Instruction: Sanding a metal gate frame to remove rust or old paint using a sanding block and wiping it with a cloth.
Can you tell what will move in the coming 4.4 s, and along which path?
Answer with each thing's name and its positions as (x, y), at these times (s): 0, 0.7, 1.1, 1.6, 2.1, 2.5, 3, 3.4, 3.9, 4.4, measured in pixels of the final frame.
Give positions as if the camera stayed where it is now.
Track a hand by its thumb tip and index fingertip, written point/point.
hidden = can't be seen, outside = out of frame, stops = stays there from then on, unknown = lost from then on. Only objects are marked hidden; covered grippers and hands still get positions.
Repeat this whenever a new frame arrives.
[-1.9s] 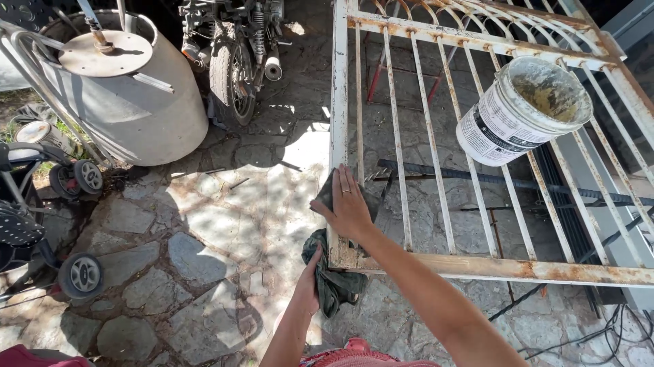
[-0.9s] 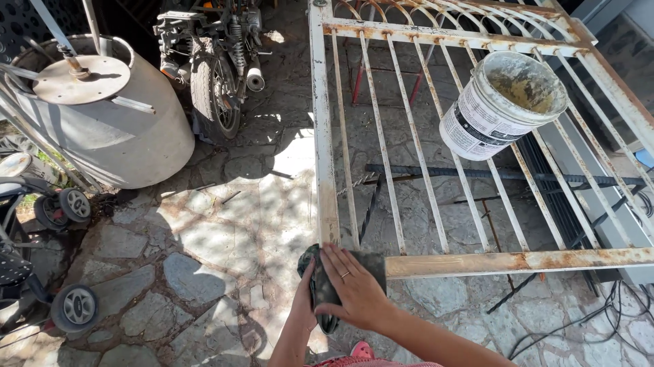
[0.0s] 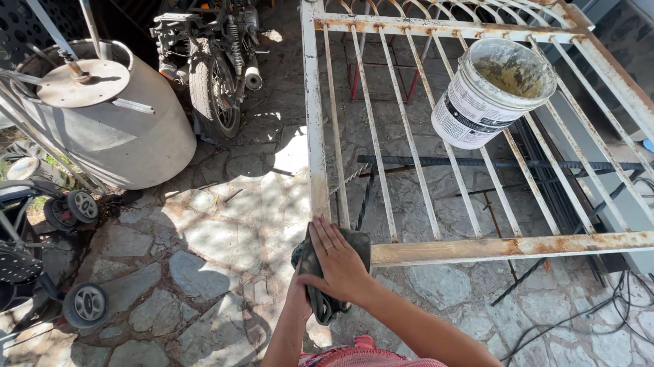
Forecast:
dark gray sandpaper sheet: (335, 255) (348, 269) (356, 279) (366, 265) (354, 267) (362, 265) (349, 257) (346, 259) (355, 274) (359, 266)
right hand: (298, 284)/(312, 228) (315, 305)/(323, 241) (328, 316)/(327, 255) (330, 295)/(333, 240) (322, 302)/(324, 241) (329, 301)/(330, 241) (315, 293)/(318, 235) (310, 296)/(320, 233) (320, 311)/(326, 245) (322, 302)/(329, 241)

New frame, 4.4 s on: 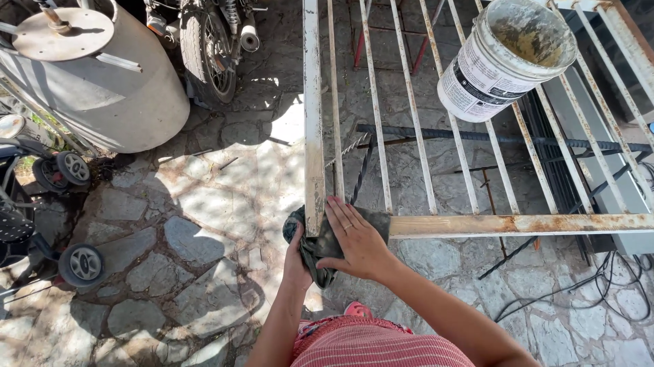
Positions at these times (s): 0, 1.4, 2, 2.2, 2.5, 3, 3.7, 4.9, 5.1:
dark gray sandpaper sheet: (352, 234) (365, 232) (384, 245) (367, 241) (377, 235) (365, 248) (339, 247) (327, 242) (337, 241)
dark green cloth: (312, 250) (311, 253) (312, 248) (304, 247) (305, 245) (305, 247) (296, 233) (296, 243) (299, 246)
left hand: (301, 225)/(317, 220) (300, 226)/(318, 226) (301, 226)/(305, 224) (301, 224)/(302, 220) (299, 223)/(297, 219) (300, 223)/(303, 221) (300, 225)/(318, 227) stops
right hand: (312, 269)/(322, 208) (321, 264)/(339, 204) (340, 280)/(358, 219) (329, 274)/(346, 211) (339, 264)/(355, 204) (329, 283)/(342, 218) (302, 279)/(322, 213) (288, 277)/(309, 212) (294, 277)/(315, 214)

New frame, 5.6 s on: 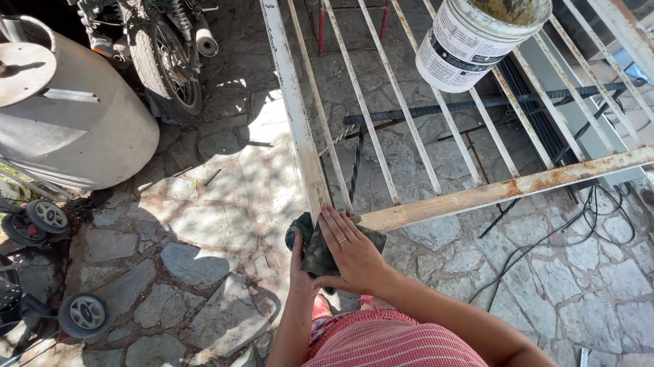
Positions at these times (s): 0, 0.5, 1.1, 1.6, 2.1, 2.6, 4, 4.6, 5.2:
dark gray sandpaper sheet: (343, 248) (458, 199) (462, 200) (463, 202) (466, 202) (467, 200) (466, 201) stops
dark green cloth: (304, 240) (280, 196) (330, 227) (313, 211) (343, 247) (336, 186) (334, 236) (333, 246) (382, 244)
left hand: (298, 230)/(320, 224) (320, 217)/(309, 197) (354, 249)/(335, 224) (330, 194)/(312, 167) (365, 265)/(353, 246) (350, 181)/(317, 151) (347, 228)/(330, 206) (339, 250)/(320, 237) (419, 243)/(405, 220)
right hand: (312, 290)/(320, 219) (434, 194)/(462, 168) (433, 193)/(460, 167) (433, 195)/(459, 167) (436, 199)/(462, 166) (437, 199)/(463, 164) (435, 200)/(460, 168) stops

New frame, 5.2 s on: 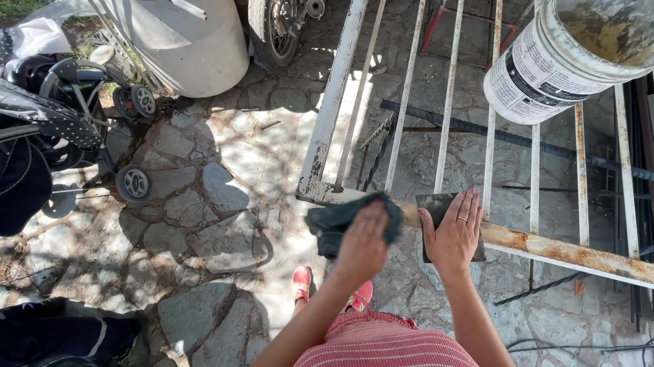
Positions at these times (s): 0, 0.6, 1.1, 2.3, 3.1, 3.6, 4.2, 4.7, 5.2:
dark gray sandpaper sheet: (450, 227) (454, 230) (413, 229) (360, 220) (383, 224) (337, 211) (333, 211) (329, 218) (328, 210)
dark green cloth: (353, 224) (381, 226) (307, 205) (304, 203) (308, 210) (298, 208) (299, 210) (296, 205) (295, 205)
left hand: (387, 242)/(384, 213) (403, 249)/(411, 213) (328, 205)/(313, 186) (303, 202)/(298, 186) (294, 208)/(290, 202) (284, 202)/(290, 192) (281, 200)/(291, 188) (283, 200)/(295, 190) (284, 201)/(296, 192)
right hand: (420, 210)/(462, 193) (429, 211)/(460, 193) (380, 242)/(399, 199) (333, 257)/(348, 193) (346, 262)/(359, 197) (307, 248)/(320, 182) (294, 243)/(310, 177) (292, 252)/(305, 184) (288, 238)/(310, 175)

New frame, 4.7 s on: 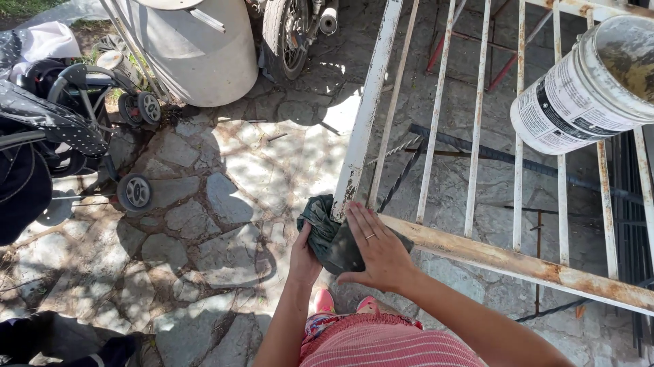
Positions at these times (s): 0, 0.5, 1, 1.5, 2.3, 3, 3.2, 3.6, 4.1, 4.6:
dark gray sandpaper sheet: (368, 248) (366, 239) (400, 233) (381, 202) (399, 214) (440, 219) (421, 200) (410, 209) (430, 213) (414, 218)
dark green cloth: (322, 228) (321, 229) (327, 238) (328, 237) (323, 226) (333, 210) stops
left hand: (309, 223)/(320, 212) (310, 224)/(321, 214) (307, 227)/(316, 216) (308, 228)/(315, 217) (313, 220)/(313, 213) (352, 203)/(331, 199) (350, 200)/(329, 201) (345, 202)/(327, 201) (344, 203)/(326, 201) (343, 203)/(328, 207)
right hand: (329, 282)/(344, 212) (324, 267)/(347, 201) (360, 236)/(388, 191) (356, 194)/(376, 162) (361, 217)/(381, 174) (401, 200)/(430, 169) (386, 190)/(414, 158) (381, 195)/(399, 165) (392, 190)/(416, 160) (385, 200)/(405, 169)

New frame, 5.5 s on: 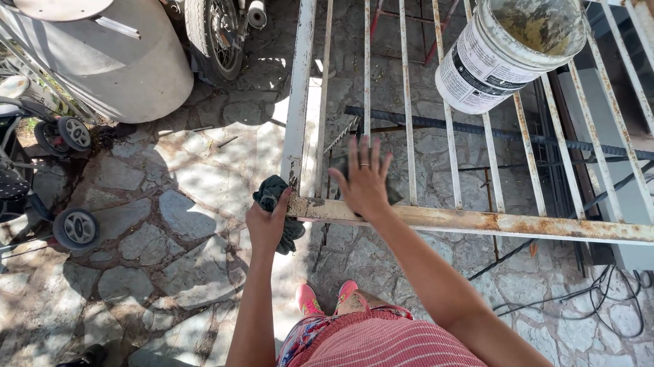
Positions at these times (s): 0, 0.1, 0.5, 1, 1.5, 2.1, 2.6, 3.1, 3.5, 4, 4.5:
dark gray sandpaper sheet: (364, 185) (353, 194) (345, 198) (323, 183) (352, 191) (380, 188) (389, 205) (401, 193) (397, 191) (373, 196) (385, 210)
right hand: (327, 173)/(349, 143) (317, 185)/(336, 151) (308, 185)/(330, 150) (281, 170)/(306, 137) (316, 182)/(337, 148) (343, 175)/(363, 145) (352, 190)/(373, 157) (355, 180)/(386, 149) (352, 183)/(378, 150) (328, 200)/(347, 160) (337, 218)/(355, 173)

